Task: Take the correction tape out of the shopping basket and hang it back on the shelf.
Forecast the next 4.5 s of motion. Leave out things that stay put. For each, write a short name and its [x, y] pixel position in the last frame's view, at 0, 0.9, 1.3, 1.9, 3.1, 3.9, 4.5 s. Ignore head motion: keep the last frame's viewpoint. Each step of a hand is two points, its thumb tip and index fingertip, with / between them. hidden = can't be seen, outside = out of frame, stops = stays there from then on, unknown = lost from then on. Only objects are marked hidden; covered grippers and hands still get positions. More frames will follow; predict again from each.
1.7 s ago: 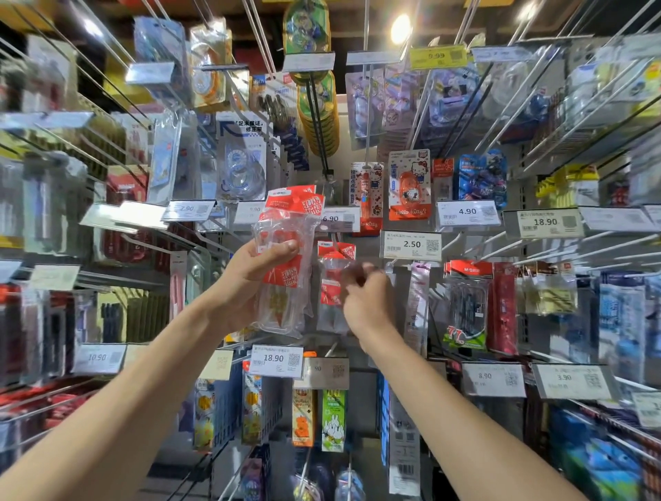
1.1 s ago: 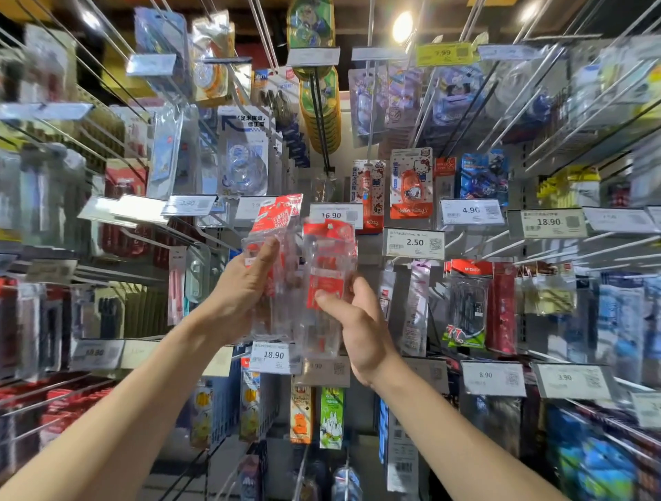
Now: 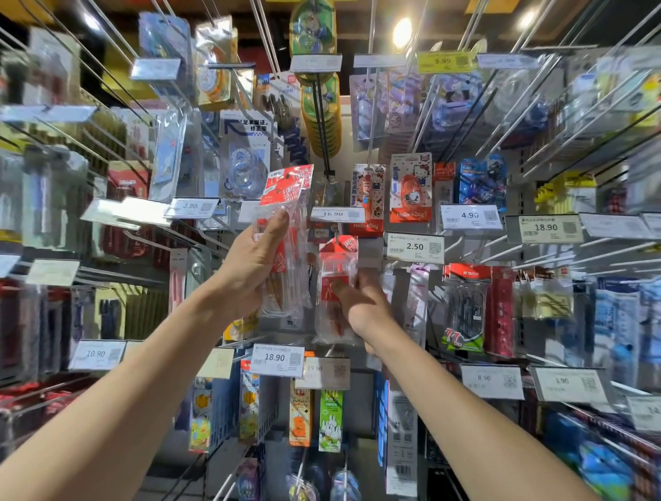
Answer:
correction tape in clear pack with red header: [337, 289] [345, 256] [345, 256] hidden hidden hidden hidden
correction tape in clear pack with red header: [282, 251] [303, 299] [312, 317] [330, 291] [335, 319] hidden hidden
correction tape in clear pack with red header: [299, 227] [311, 231] [305, 237] [287, 239] [313, 290] [328, 288] [330, 284]
left hand: [292, 205]/[309, 218] [288, 247]/[323, 263] [275, 244]/[313, 274] [263, 189]/[293, 218] [313, 263]/[312, 290] [319, 246]/[319, 210] [330, 253]/[317, 205]
right hand: [333, 277]/[344, 273] [300, 279]/[316, 279] [300, 291]/[306, 289] [337, 276]/[335, 269] [334, 270]/[322, 285] [340, 252]/[335, 270] [337, 256]/[328, 263]

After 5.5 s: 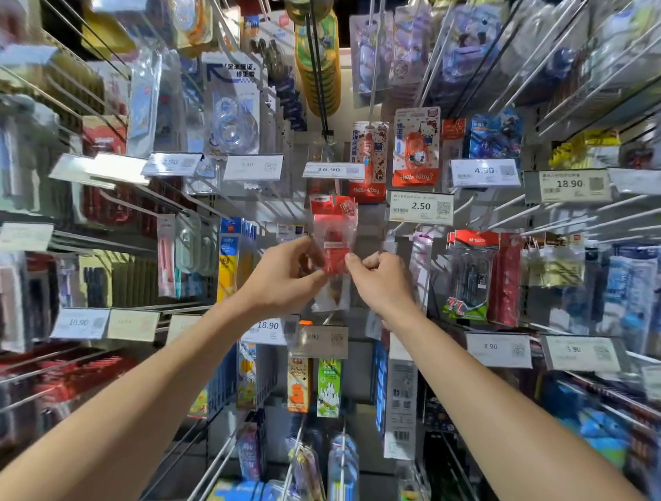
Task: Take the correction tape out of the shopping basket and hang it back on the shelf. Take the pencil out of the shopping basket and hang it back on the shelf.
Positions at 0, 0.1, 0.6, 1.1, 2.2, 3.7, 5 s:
left hand: [324, 271]/[324, 267] [329, 286]/[326, 286] [332, 286]/[333, 291] [382, 230]/[373, 240] unknown
right hand: [347, 250]/[357, 274] [355, 267]/[365, 293] [366, 286]/[382, 298] [464, 233]/[488, 224] unknown

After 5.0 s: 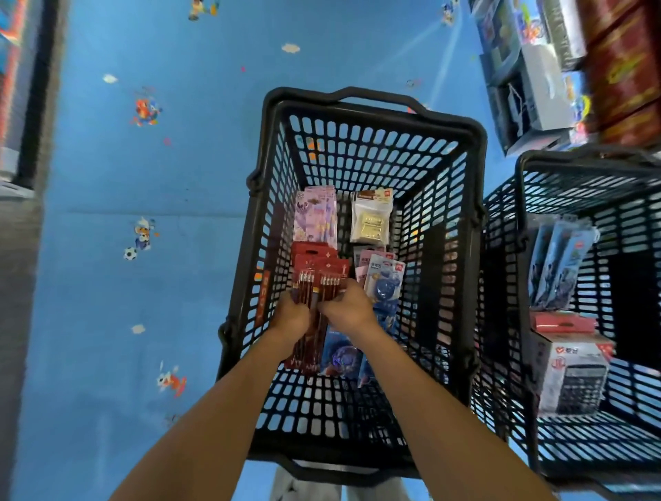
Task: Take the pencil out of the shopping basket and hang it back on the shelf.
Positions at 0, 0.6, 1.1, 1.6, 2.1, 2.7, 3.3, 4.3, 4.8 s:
red pack of pencils: [315, 315] [310, 307] [313, 303] [319, 301] [352, 276] [387, 380] outside hidden hidden
left hand: [312, 299]/[318, 303] [308, 307]/[316, 301] [310, 301]/[311, 294] [320, 305]/[318, 279] [359, 281]/[335, 243] [390, 360]/[370, 346] outside unknown
right hand: [317, 305]/[325, 295] [310, 295]/[334, 282] [312, 299]/[306, 281] [321, 298]/[318, 270] [352, 258]/[344, 235] [379, 351]/[359, 320] outside unknown

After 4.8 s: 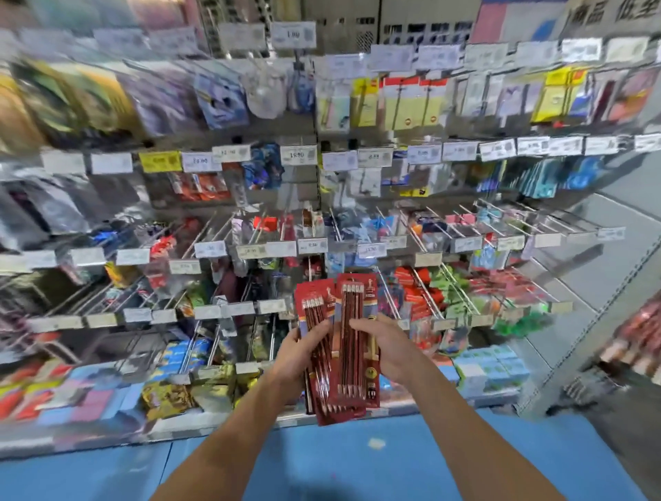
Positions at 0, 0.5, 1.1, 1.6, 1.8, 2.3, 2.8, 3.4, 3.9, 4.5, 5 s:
red pack of pencils: [355, 341] [336, 343] [317, 347] [313, 337] [313, 334] [312, 317] [309, 329] hidden hidden hidden hidden
red pack of pencils: [318, 346] [281, 325] [289, 334] [289, 335] [288, 333] [289, 333] [291, 333] [302, 332] [319, 346] [315, 326] [306, 323]
left hand: [332, 329]/[331, 334] [289, 314]/[280, 307] [292, 336]/[290, 317] [292, 334]/[295, 321] [290, 333]/[295, 318] [291, 331]/[294, 317] [293, 326]/[297, 320] [291, 325]/[294, 310] [284, 316]/[295, 315] stops
right hand: [342, 320]/[356, 318] [329, 333]/[343, 321] [316, 347]/[321, 341] [307, 334]/[319, 318] [309, 333]/[322, 316] [312, 323]/[325, 309] [313, 324]/[308, 325] [298, 334]/[305, 326] [315, 346]/[320, 335] [314, 326]/[322, 314] [303, 328]/[302, 329]

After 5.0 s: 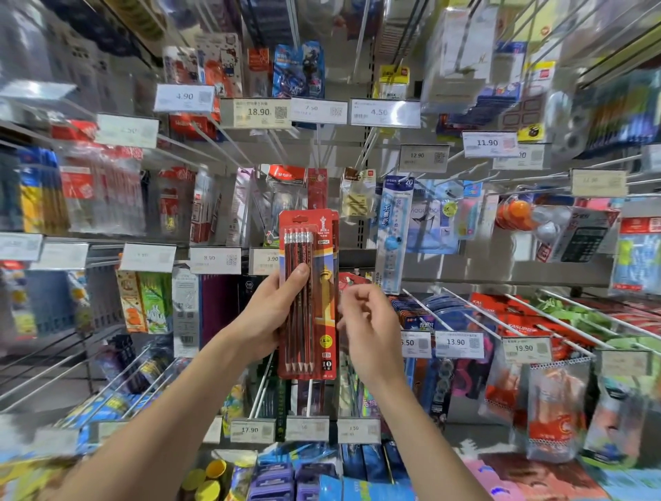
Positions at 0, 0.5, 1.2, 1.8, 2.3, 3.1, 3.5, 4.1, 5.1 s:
red pack of pencils: [308, 294] [339, 290] [362, 358] [348, 333] [359, 282] hidden hidden hidden hidden
red pack of pencils: hidden [298, 286] [310, 292] [311, 292] [314, 294] [358, 357] [355, 347] [352, 311] hidden
red pack of pencils: hidden hidden hidden hidden hidden [312, 282] [312, 283] [312, 285] [352, 345]
left hand: [310, 263]/[320, 277] [312, 260]/[319, 264] [308, 259]/[318, 264] [309, 259]/[321, 264] [315, 260]/[319, 265] [306, 261]/[317, 268] [306, 261]/[317, 268] [308, 265]/[316, 270] [306, 258]/[313, 260]
right hand: [342, 291]/[340, 297] [326, 313]/[344, 293] [350, 362]/[368, 332] [354, 352]/[369, 329] [305, 315]/[334, 308] [352, 369]/[371, 337] [355, 360]/[373, 331] [348, 308]/[342, 339] [357, 366]/[374, 350]

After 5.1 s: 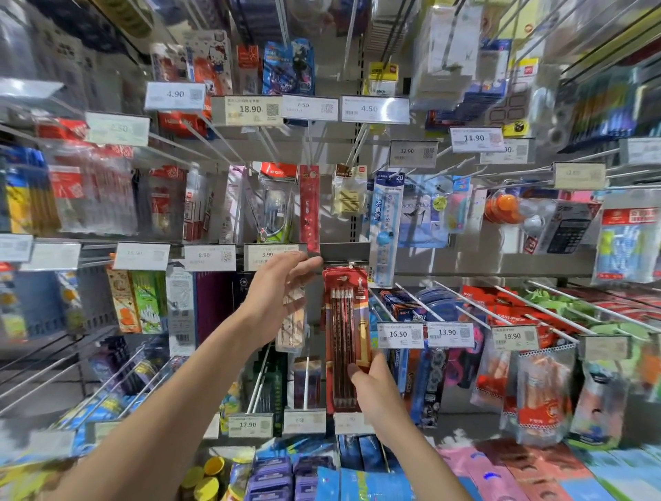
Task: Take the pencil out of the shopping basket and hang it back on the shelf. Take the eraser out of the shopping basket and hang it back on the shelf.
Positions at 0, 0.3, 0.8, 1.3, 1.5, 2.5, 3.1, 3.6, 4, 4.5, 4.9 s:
red pack of pencils: [347, 339] [342, 330] [345, 324] [345, 324] hidden hidden hidden hidden hidden hidden hidden
left hand: [300, 253]/[307, 255] [309, 270]/[307, 266] [303, 350]/[302, 347] [292, 330]/[281, 325] [265, 256]/[256, 256] unknown
right hand: [352, 359]/[369, 342] [348, 366]/[364, 356] [335, 387]/[334, 389] [336, 320]/[334, 319] [317, 235]/[320, 236] unknown

